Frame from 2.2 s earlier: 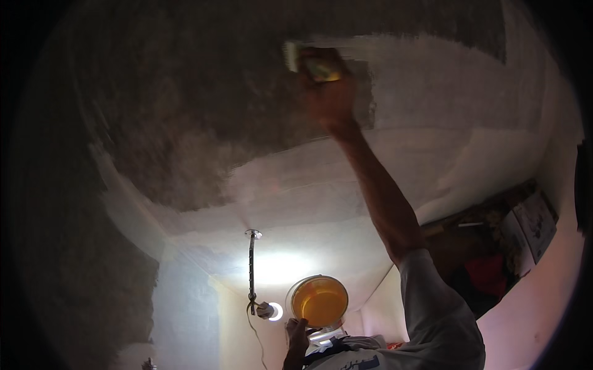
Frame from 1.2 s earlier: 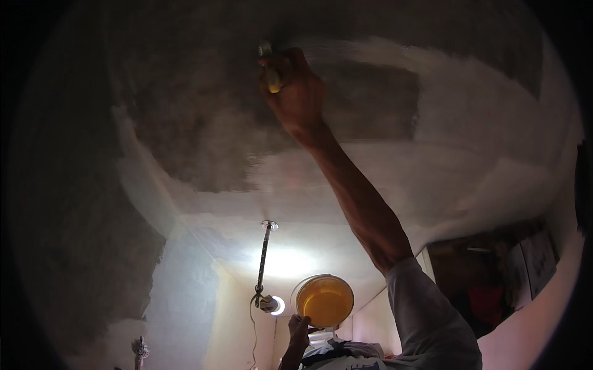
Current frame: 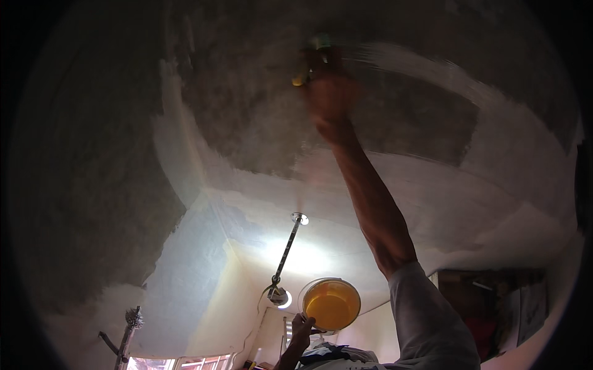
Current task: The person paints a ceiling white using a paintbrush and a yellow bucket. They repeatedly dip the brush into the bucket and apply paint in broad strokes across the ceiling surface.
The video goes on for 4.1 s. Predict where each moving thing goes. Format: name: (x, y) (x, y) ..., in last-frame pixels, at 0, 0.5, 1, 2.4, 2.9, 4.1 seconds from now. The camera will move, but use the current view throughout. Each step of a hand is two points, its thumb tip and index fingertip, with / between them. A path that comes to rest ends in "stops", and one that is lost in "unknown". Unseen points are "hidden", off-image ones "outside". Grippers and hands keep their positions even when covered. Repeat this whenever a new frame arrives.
green and yellow paintbrush: (312, 60) (331, 61) (410, 84) (513, 129) (468, 104) (306, 60)
right hand: (303, 74)/(303, 54) (322, 60)/(324, 49) (398, 84)/(404, 67) (509, 125)/(513, 119) (464, 98)/(468, 91) (298, 62)/(300, 52)

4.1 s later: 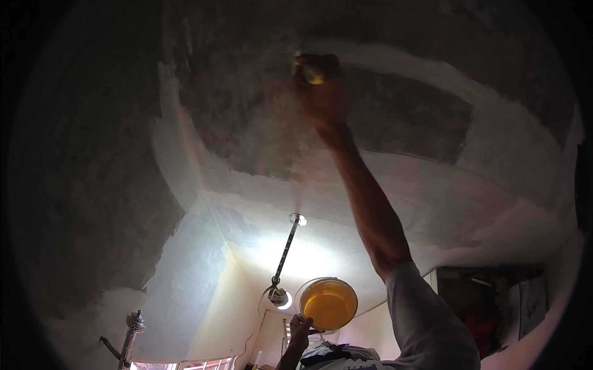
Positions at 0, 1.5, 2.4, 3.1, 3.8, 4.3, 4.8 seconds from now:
green and yellow paintbrush: (307, 68) (358, 274) (333, 304) (376, 158) (415, 132) (312, 117) (343, 116)
left hand: (313, 319)/(306, 319) (319, 314)/(315, 310) (320, 315)/(315, 312) (314, 317)/(309, 316) (313, 318)/(308, 314) (312, 319)/(307, 316) (309, 320)/(303, 317)
right hand: (299, 70)/(301, 61) (354, 279)/(355, 276) (334, 306)/(331, 305) (370, 160)/(378, 150) (411, 129)/(415, 119) (310, 117)/(308, 105) (339, 118)/(341, 107)

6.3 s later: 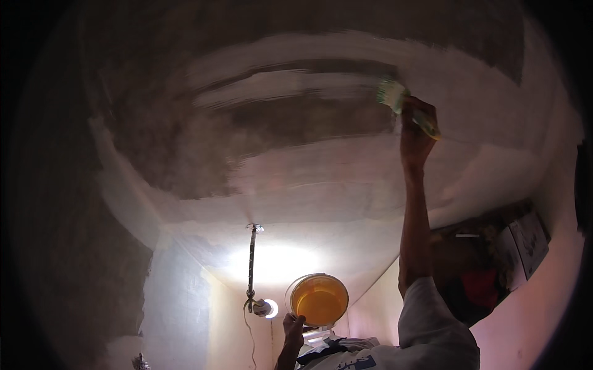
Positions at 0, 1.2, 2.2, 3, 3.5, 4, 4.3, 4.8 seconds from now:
green and yellow paintbrush: (407, 107) (350, 89) (198, 105) (177, 115) (322, 75) (238, 94) (351, 70) (289, 97)
right hand: (407, 106)/(409, 100) (346, 89)/(347, 79) (195, 105)/(189, 97) (179, 119)/(175, 109) (315, 77)/(317, 65) (237, 101)/(232, 88) (349, 69)/(350, 62) (292, 104)/(282, 87)

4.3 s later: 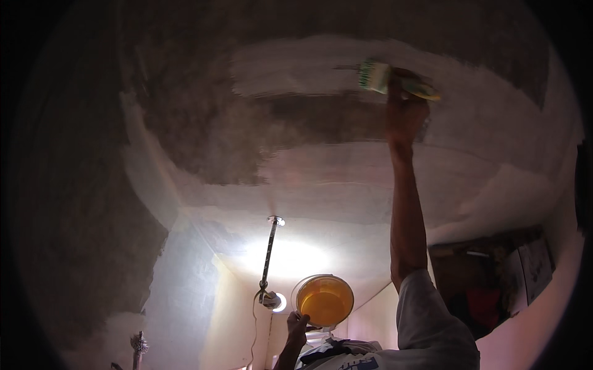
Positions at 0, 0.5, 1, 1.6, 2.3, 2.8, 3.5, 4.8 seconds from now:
green and yellow paintbrush: (396, 81) (336, 97) (430, 90) (358, 90) (464, 103) (448, 90) (393, 90) (387, 97)
right hand: (394, 80)/(395, 74) (337, 105)/(331, 86) (429, 87)/(430, 81) (356, 94)/(355, 85) (458, 101)/(466, 94) (446, 88)/(447, 82) (385, 87)/(388, 81) (378, 100)/(382, 89)

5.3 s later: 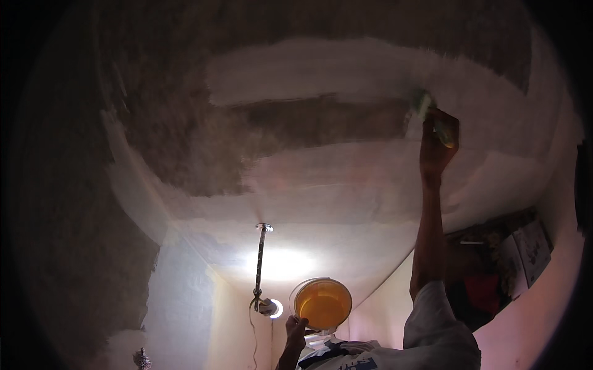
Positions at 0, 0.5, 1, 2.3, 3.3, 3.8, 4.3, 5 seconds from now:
yellow paint bucket: (323, 305) (322, 304) (316, 304) (321, 302) (324, 297) (331, 282) (330, 283) (325, 286)
green and yellow paintbrush: (435, 120) (279, 109) (212, 104) (305, 85) (435, 99) (353, 258) (322, 283) (340, 275)
left hand: (307, 318)/(302, 317) (306, 320)/(302, 318) (303, 320)/(298, 318) (306, 318)/(301, 316) (307, 312)/(302, 311) (314, 297)/(309, 298) (315, 301)/(308, 291) (310, 301)/(304, 297)
right hand: (430, 116)/(432, 111) (279, 109)/(273, 102) (208, 104)/(207, 97) (299, 82)/(298, 73) (432, 99)/(435, 94) (350, 262)/(350, 258) (321, 284)/(316, 281) (338, 277)/(338, 272)

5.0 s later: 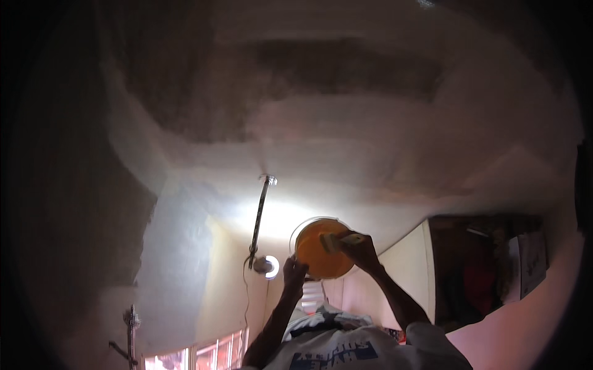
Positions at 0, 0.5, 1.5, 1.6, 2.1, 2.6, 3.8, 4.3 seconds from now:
yellow paint bucket: (324, 249) (320, 254) (317, 262) stops
green and yellow paintbrush: (342, 240) (391, 132) (342, 106) (325, 100) (261, 104) (299, 110) (351, 119) (438, 134)
left hand: (307, 264)/(302, 259) (300, 271)/(296, 266) (299, 278)/(296, 273) stops
right hand: (339, 243)/(340, 237) (387, 133)/(392, 120) (333, 107)/(335, 93) (317, 102)/(318, 90) (254, 110)/(252, 98) (294, 112)/(291, 101) (341, 124)/(344, 113) (434, 136)/(438, 130)

